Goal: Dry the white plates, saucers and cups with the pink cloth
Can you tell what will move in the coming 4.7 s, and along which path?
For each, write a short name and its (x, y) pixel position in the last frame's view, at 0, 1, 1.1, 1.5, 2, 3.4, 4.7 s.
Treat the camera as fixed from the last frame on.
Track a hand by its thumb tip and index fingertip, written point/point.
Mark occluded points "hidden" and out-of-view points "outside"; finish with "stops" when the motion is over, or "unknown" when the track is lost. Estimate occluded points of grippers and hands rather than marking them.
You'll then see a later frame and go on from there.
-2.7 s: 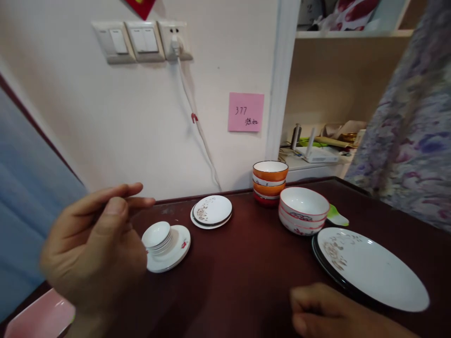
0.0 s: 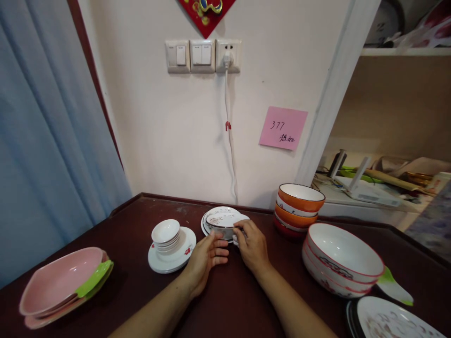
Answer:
small white plate with brown floral pattern: (227, 223) (227, 234) (230, 236) (235, 245) (238, 256) (242, 266) (238, 249)
pink cloth: (236, 238) (237, 229) (227, 240) (226, 236) (235, 224) (242, 235) (251, 225)
left hand: (215, 231)/(223, 235) (216, 232)/(223, 230) (217, 232)/(224, 231) (218, 233)/(228, 233) (232, 249)/(233, 235) (236, 261)/(242, 250) (233, 251)/(236, 238)
right hand: (238, 229)/(234, 227) (245, 224)/(244, 223) (227, 238)/(223, 231) (229, 236)/(221, 228) (240, 223)/(233, 215) (237, 234)/(231, 217) (245, 223)/(245, 219)

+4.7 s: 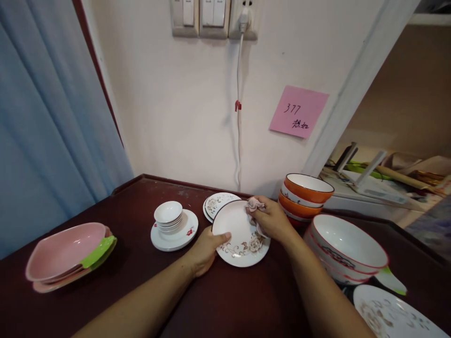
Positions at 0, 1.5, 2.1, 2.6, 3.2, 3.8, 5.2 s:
small white plate with brown floral pattern: (241, 233) (237, 227) (240, 232) (242, 234) (234, 223) (227, 214) (234, 223)
pink cloth: (254, 211) (225, 232) (233, 216) (225, 221) (225, 233) (248, 215) (258, 218)
left hand: (235, 235)/(238, 223) (235, 250)/(239, 225) (239, 251)/(242, 226) (218, 219)/(237, 222) (217, 217)/(232, 219) (226, 226)/(227, 210) (232, 234)/(235, 223)
right hand: (249, 208)/(248, 205) (233, 233)/(220, 227) (241, 218)/(231, 209) (233, 222)/(225, 217) (228, 232)/(220, 228) (243, 207)/(247, 202) (249, 209)/(254, 207)

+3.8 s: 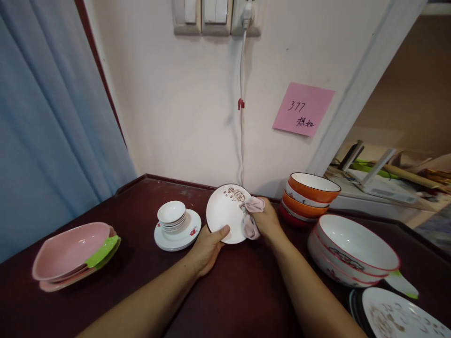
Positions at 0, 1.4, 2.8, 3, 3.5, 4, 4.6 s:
small white plate with brown floral pattern: (230, 214) (238, 223) (231, 219) (235, 221) (231, 214) (239, 219) (240, 221)
pink cloth: (252, 215) (262, 218) (228, 212) (227, 221) (250, 211) (258, 211) (261, 214)
left hand: (229, 226)/(230, 210) (235, 233)/(238, 222) (233, 231)/(234, 219) (233, 236)/(234, 222) (234, 230)/(233, 212) (235, 232)/(237, 219) (228, 223)/(229, 212)
right hand: (247, 206)/(250, 201) (253, 208)/(257, 206) (233, 216)/(227, 212) (232, 221)/(222, 210) (248, 204)/(252, 201) (257, 204)/(255, 200) (253, 206)/(254, 205)

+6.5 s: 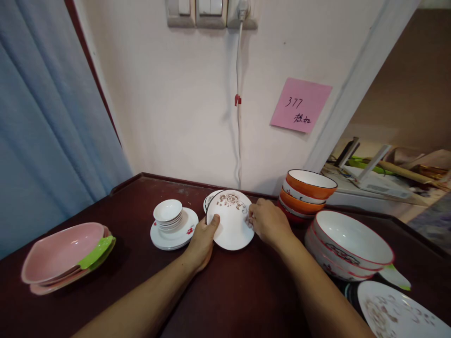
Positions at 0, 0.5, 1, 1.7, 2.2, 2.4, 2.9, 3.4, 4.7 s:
small white plate with brown floral pattern: (230, 220) (241, 240) (244, 239) (242, 231) (238, 225) (228, 211) (238, 210) (236, 212) (229, 204)
pink cloth: (249, 220) (236, 209) (237, 216) (257, 205) (255, 205) (253, 208) (263, 205) (262, 203) (257, 204)
left hand: (220, 214)/(225, 210) (232, 225)/(238, 222) (240, 236)/(240, 225) (235, 229)/(236, 218) (232, 223)/(229, 212) (224, 213)/(219, 204) (222, 212)/(229, 207) (230, 217)/(230, 207) (227, 213)/(224, 201)
right hand: (250, 217)/(251, 219) (239, 206)/(238, 206) (239, 214)/(230, 209) (263, 196)/(253, 191) (250, 199)/(251, 202) (250, 197)/(248, 200) (256, 199)/(255, 198) (255, 197)/(253, 196) (251, 197)/(249, 195)

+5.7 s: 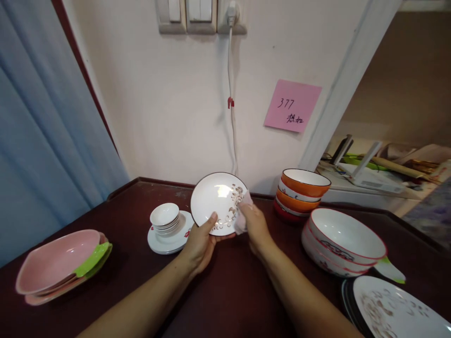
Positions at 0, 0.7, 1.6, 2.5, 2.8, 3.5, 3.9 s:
small white plate with brown floral pattern: (221, 205) (229, 218) (219, 199) (228, 222) (237, 216) (228, 205) (244, 243)
pink cloth: (242, 212) (241, 207) (215, 217) (248, 202) (205, 223) (247, 220) (256, 215)
left hand: (218, 212)/(220, 205) (217, 212)/(229, 212) (190, 196)/(214, 191) (232, 227)/(233, 214) (227, 231)/(225, 216) (235, 229)/(234, 212) (225, 234)/(239, 221)
right hand: (237, 203)/(235, 202) (242, 203)/(242, 202) (222, 224)/(211, 218) (252, 195)/(248, 188) (211, 233)/(198, 226) (249, 200)/(240, 202) (246, 200)/(244, 202)

